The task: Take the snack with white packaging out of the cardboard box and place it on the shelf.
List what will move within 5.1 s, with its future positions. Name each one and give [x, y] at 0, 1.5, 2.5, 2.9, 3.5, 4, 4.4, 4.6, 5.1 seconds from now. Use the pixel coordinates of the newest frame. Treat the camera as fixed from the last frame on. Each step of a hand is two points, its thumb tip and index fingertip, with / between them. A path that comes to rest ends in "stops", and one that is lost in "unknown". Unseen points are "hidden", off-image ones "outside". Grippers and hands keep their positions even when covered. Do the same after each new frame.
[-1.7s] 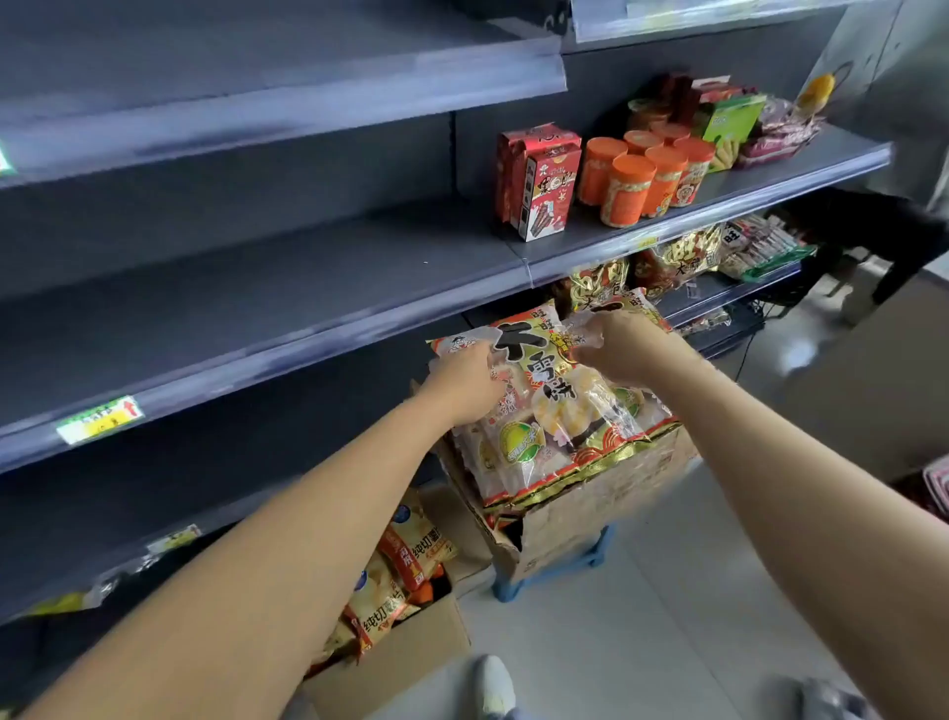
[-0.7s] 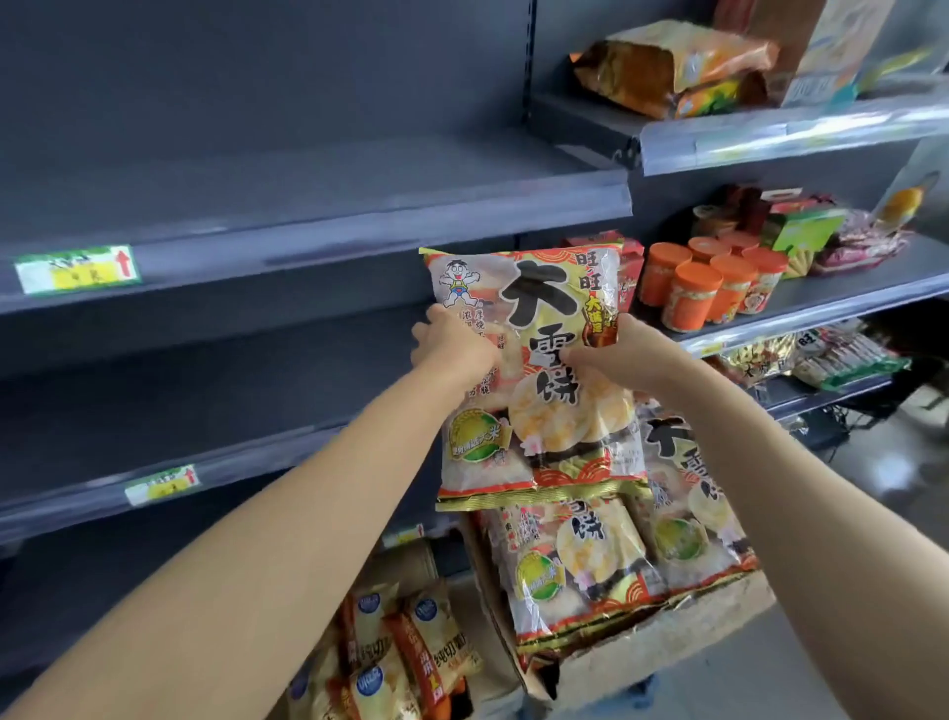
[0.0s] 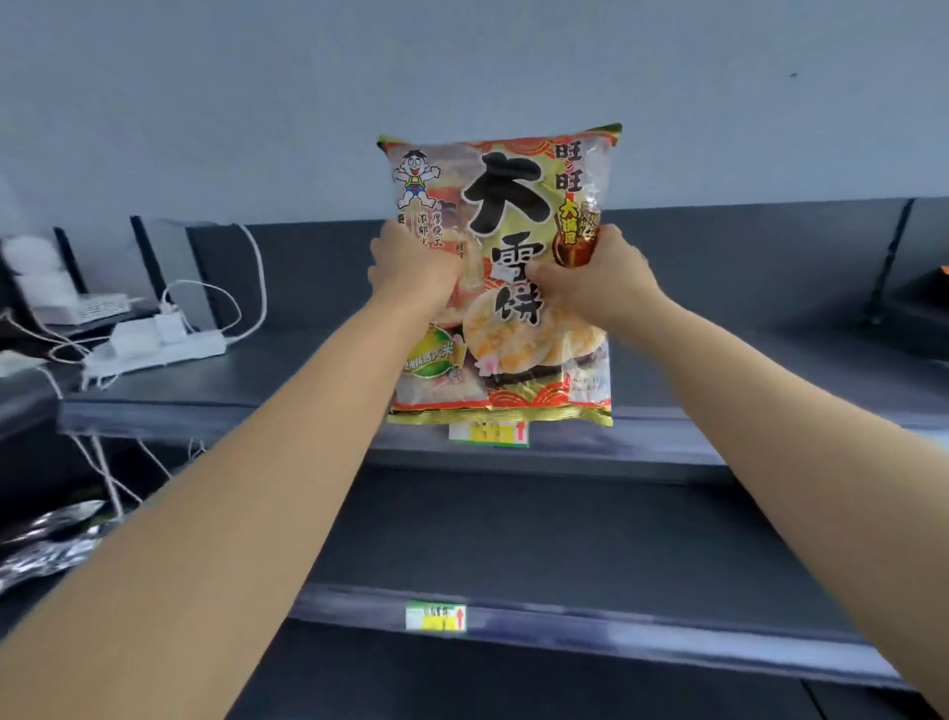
white rice cracker bag: [501, 279] [363, 287] hidden hidden hidden hidden [347, 281] stops
white rice cracker bag: outside outside outside outside outside outside outside [693, 336] [438, 247]
left hand: [458, 276]/[419, 235] [319, 295]/[293, 266] outside outside outside outside [900, 457]/[861, 430] [655, 341]/[619, 318] [423, 275]/[397, 237]
right hand: [525, 255]/[574, 241] [375, 308]/[389, 272] outside outside outside outside outside [722, 305]/[788, 293] [480, 267]/[519, 243]

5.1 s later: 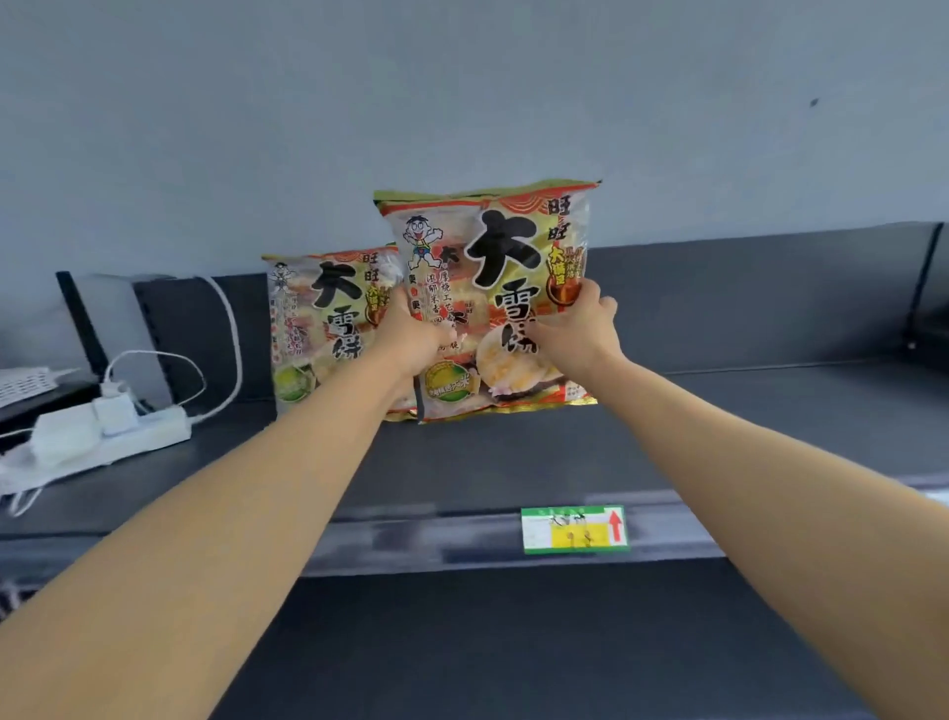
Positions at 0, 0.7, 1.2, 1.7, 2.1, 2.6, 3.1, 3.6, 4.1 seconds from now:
white rice cracker bag: outside outside outside outside outside outside outside [935, 447] [697, 287]
left hand: [459, 333]/[417, 287] [437, 335]/[421, 310] [523, 339]/[526, 316] outside outside outside outside [890, 471]/[829, 429] [643, 340]/[602, 268]
right hand: [531, 320]/[569, 289] [510, 341]/[530, 312] [570, 345]/[575, 328] outside outside outside outside outside [753, 284]/[797, 268]

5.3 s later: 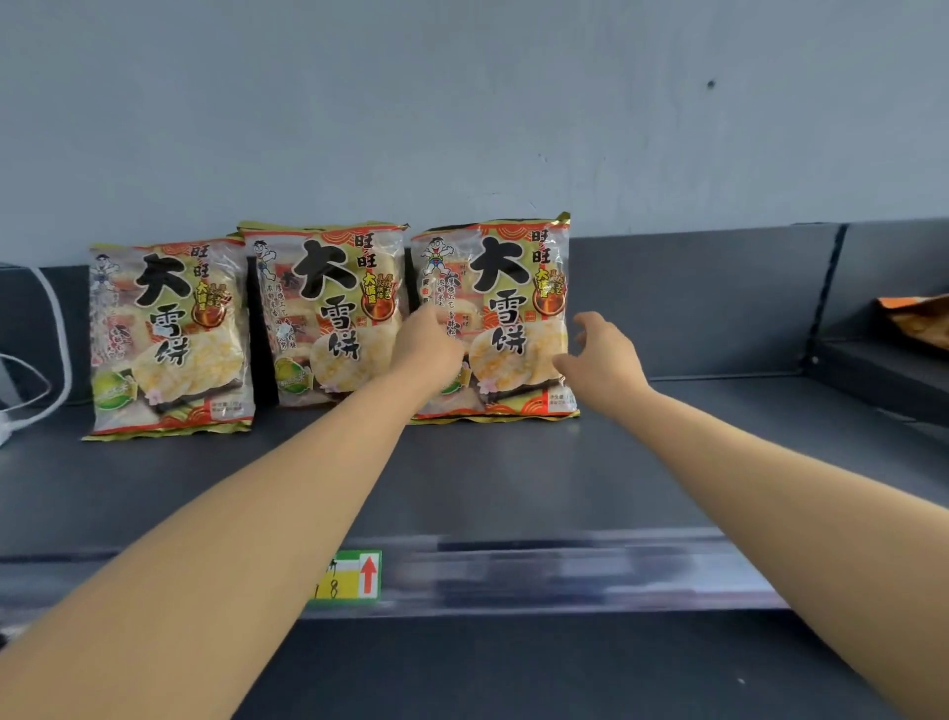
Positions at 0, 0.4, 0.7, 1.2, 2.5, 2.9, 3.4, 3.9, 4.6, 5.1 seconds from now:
white rice cracker bag: outside outside outside outside outside outside outside [771, 285] [704, 293] [673, 294]
left hand: [448, 339]/[445, 309] [710, 511]/[721, 460] outside outside outside outside outside/[801, 629] [637, 404]/[576, 293] [644, 352]/[615, 302] [628, 347]/[589, 296]
right hand: [564, 356]/[576, 319] [747, 497]/[754, 430] outside outside outside unknown

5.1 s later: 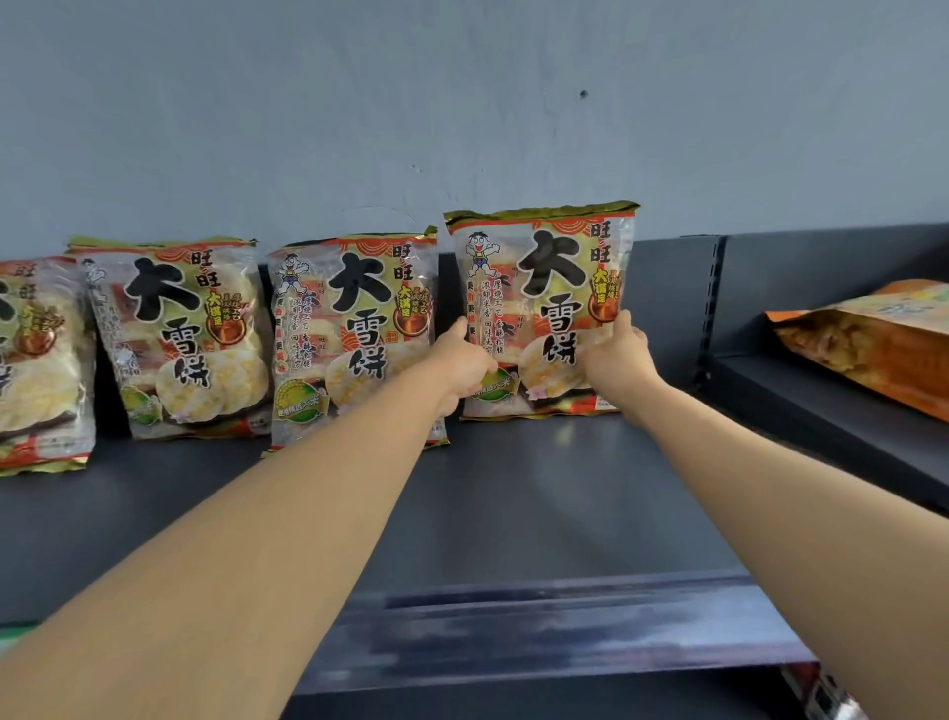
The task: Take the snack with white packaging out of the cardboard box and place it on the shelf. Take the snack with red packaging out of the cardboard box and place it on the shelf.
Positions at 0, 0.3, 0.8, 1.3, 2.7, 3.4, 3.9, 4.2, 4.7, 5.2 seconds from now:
white rice cracker bag: [544, 312] [540, 310] [482, 457] stops
red rice cracker bag: outside outside outside outside outside outside [4, 707] [31, 646] [46, 596] [52, 587]
left hand: [492, 370]/[461, 314] [493, 384]/[477, 346] [563, 540]/[588, 491] outside outside outside outside outside outside outside
right hand: [585, 346]/[617, 317] [583, 360]/[602, 332] [644, 525]/[638, 470] outside outside outside outside/[50, 700] outside/[60, 644] outside/[65, 597] [17, 644]/[76, 582]

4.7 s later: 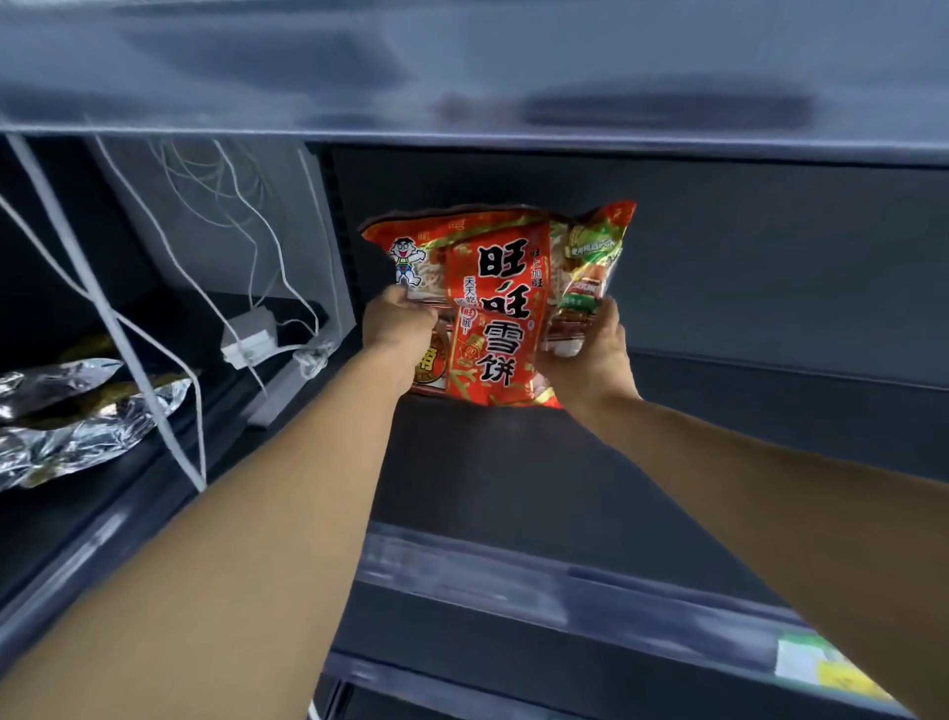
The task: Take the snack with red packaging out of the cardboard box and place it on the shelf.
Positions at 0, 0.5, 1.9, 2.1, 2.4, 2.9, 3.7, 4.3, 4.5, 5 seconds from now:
red rice cracker bag: outside outside outside outside outside outside hidden hidden outside [540, 350]
left hand: [431, 315]/[421, 294] [451, 323]/[418, 284] unknown
right hand: [531, 343]/[581, 299] [547, 340]/[594, 283] unknown

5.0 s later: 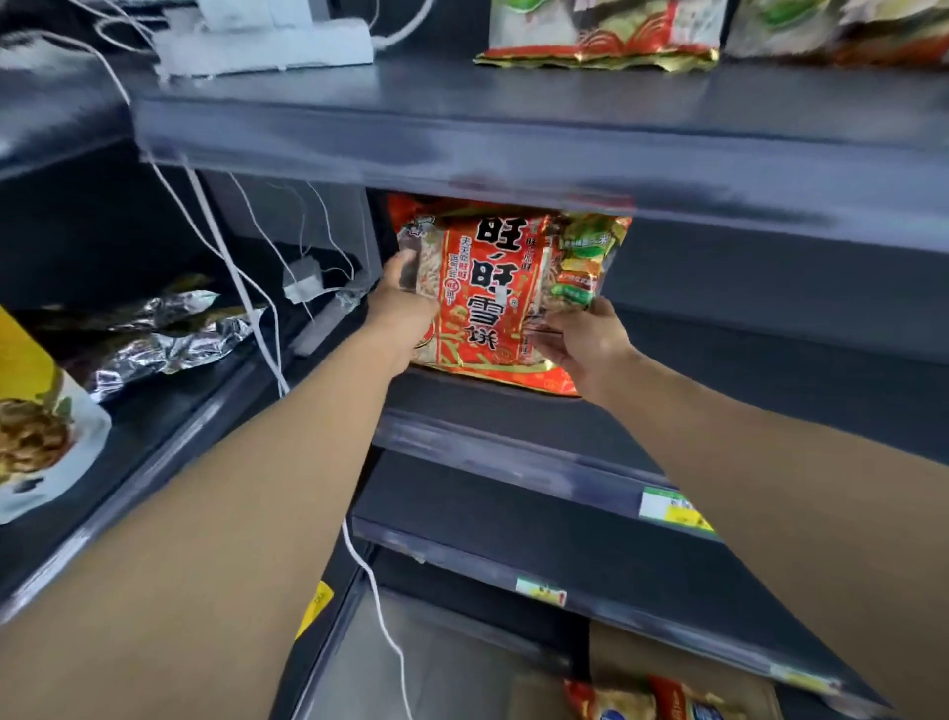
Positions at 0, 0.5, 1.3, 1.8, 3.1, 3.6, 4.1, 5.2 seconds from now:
red rice cracker bag: outside outside outside outside outside outside outside [686, 280]
left hand: [433, 305]/[413, 251] [424, 311]/[415, 272] [693, 430]/[714, 408] outside outside unknown
right hand: [549, 319]/[562, 300] [520, 332]/[540, 304] [773, 447]/[760, 417] unknown

